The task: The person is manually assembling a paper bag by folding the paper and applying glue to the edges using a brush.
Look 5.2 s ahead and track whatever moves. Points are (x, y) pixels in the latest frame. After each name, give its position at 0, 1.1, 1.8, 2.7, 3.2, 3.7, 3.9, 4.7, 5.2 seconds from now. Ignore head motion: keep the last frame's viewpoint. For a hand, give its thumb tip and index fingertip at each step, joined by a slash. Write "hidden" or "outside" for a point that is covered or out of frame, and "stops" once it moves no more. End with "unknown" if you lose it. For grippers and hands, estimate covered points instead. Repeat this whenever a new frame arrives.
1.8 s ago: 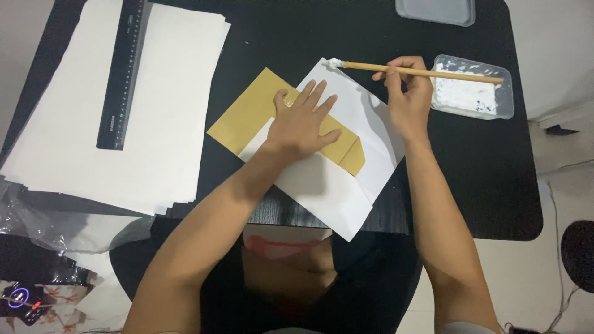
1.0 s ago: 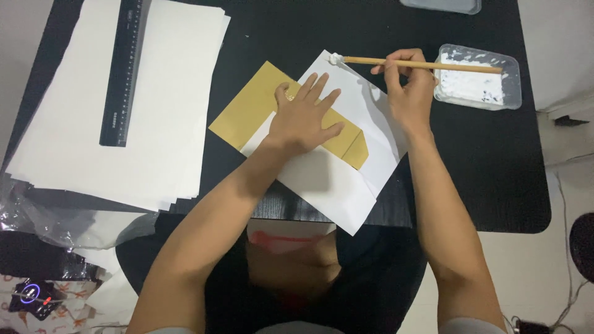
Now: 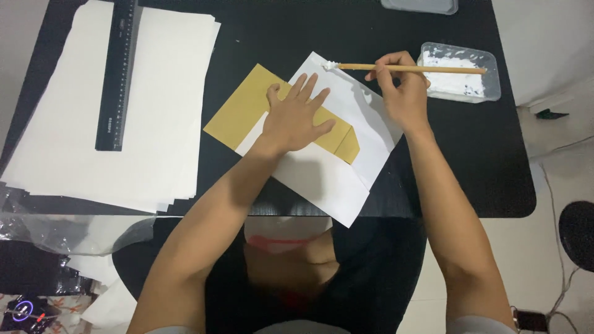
wooden glue brush: (405, 68) (415, 80) (419, 86) (542, 51) (538, 62) (538, 64) (536, 62) (438, 73) (432, 71)
right hand: (378, 64)/(378, 66) (393, 83)/(386, 79) (399, 86)/(390, 84) (528, 52)/(526, 48) (514, 63)/(511, 59) (507, 63)/(506, 59) (505, 61)/(502, 61) (408, 67)/(409, 71) (403, 66)/(402, 71)

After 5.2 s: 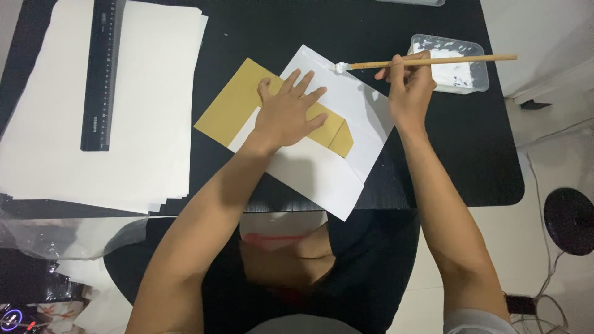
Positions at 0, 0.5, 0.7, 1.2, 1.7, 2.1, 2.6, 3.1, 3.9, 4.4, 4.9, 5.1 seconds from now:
wooden glue brush: (426, 61) (428, 66) (429, 69) (438, 76) (530, 65) (532, 55) (535, 51) (455, 73) (457, 86) (459, 94) (471, 103) (479, 107)
right hand: (397, 56)/(396, 62) (398, 60)/(398, 65) (397, 66)/(397, 72) (405, 74)/(405, 73) (497, 55)/(495, 53) (512, 51)/(511, 52) (510, 45)/(509, 44) (429, 69)/(428, 71) (425, 84)/(426, 81) (427, 89)/(428, 88) (438, 97)/(439, 98) (444, 102)/(444, 101)

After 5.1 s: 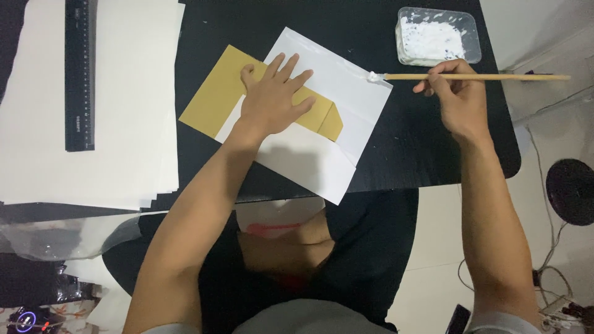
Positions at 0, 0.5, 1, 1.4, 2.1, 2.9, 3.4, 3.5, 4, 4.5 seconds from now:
wooden glue brush: (469, 77) (495, 73) (537, 5) outside (508, 5) (526, 10) (545, 13) (530, 20) (504, 15) (474, 18)
right hand: (432, 75)/(432, 74) (465, 73)/(462, 69) (523, 3)/(524, 8) outside/(494, 1) outside/(500, 8) (521, 1)/(519, 7) (540, 10)/(532, 10) (516, 12)/(512, 21) (487, 14)/(488, 22) (455, 22)/(459, 22)

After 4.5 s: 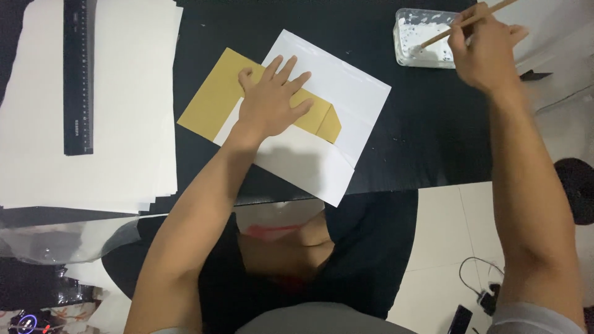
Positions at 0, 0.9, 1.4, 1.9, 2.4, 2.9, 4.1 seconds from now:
wooden glue brush: (476, 18) (480, 38) (479, 68) (489, 75) (498, 80) (452, 41) (476, 76)
right hand: (456, 22)/(460, 22) (473, 35)/(469, 39) (448, 67)/(446, 69) (452, 73)/(452, 75) (468, 77)/(468, 77) (418, 40)/(419, 39) (451, 77)/(449, 70)

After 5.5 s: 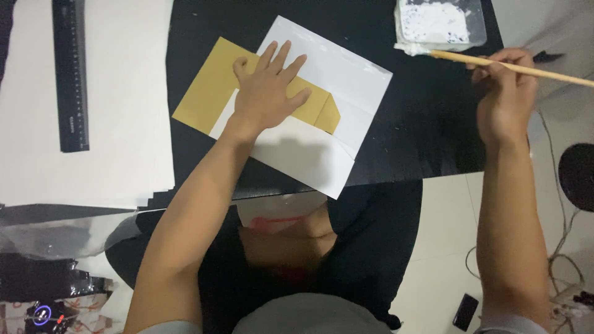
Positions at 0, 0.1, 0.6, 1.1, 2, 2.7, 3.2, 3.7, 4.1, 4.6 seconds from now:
wooden glue brush: (505, 66) (482, 52) (384, 13) (385, 19) (370, 8) (388, 8) (377, 10) (361, 15) (365, 11) (372, 7)
left hand: (305, 91)/(301, 58) (306, 91)/(299, 54) (307, 91)/(295, 60) (308, 93)/(297, 60) (309, 97)/(289, 57) (309, 99)/(297, 61) stops
right hand: (491, 64)/(493, 58) (466, 50)/(468, 46) (354, 13)/(353, 13) (355, 23)/(351, 20) (340, 9)/(338, 11) (354, 10)/(349, 9) (343, 9)/(340, 10) (331, 14)/(327, 16) (333, 10)/(330, 11) (338, 7)/(334, 9)

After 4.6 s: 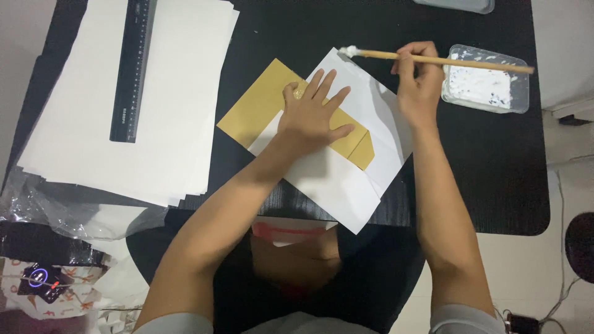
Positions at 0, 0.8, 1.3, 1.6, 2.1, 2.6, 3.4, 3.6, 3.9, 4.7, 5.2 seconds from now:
wooden glue brush: (436, 60) (439, 60) (430, 61) (454, 59) (469, 26) (469, 46) (431, 38) (436, 34) (443, 35) (432, 37) (431, 30)
left hand: (350, 127)/(345, 88) (350, 127)/(346, 89) (350, 127)/(344, 89) (350, 127)/(344, 87) (352, 130)/(338, 86) (352, 105)/(340, 95) (344, 94)/(339, 88) (337, 94)/(336, 81) (333, 96)/(332, 77) stops
right hand: (403, 53)/(398, 54) (406, 53)/(402, 54) (398, 56)/(393, 57) (418, 51)/(415, 52) (419, 27)/(421, 28) (420, 40)/(421, 42) (385, 43)/(384, 45) (388, 44)/(385, 43) (401, 43)/(397, 41) (385, 46)/(384, 50) (390, 44)/(388, 53)

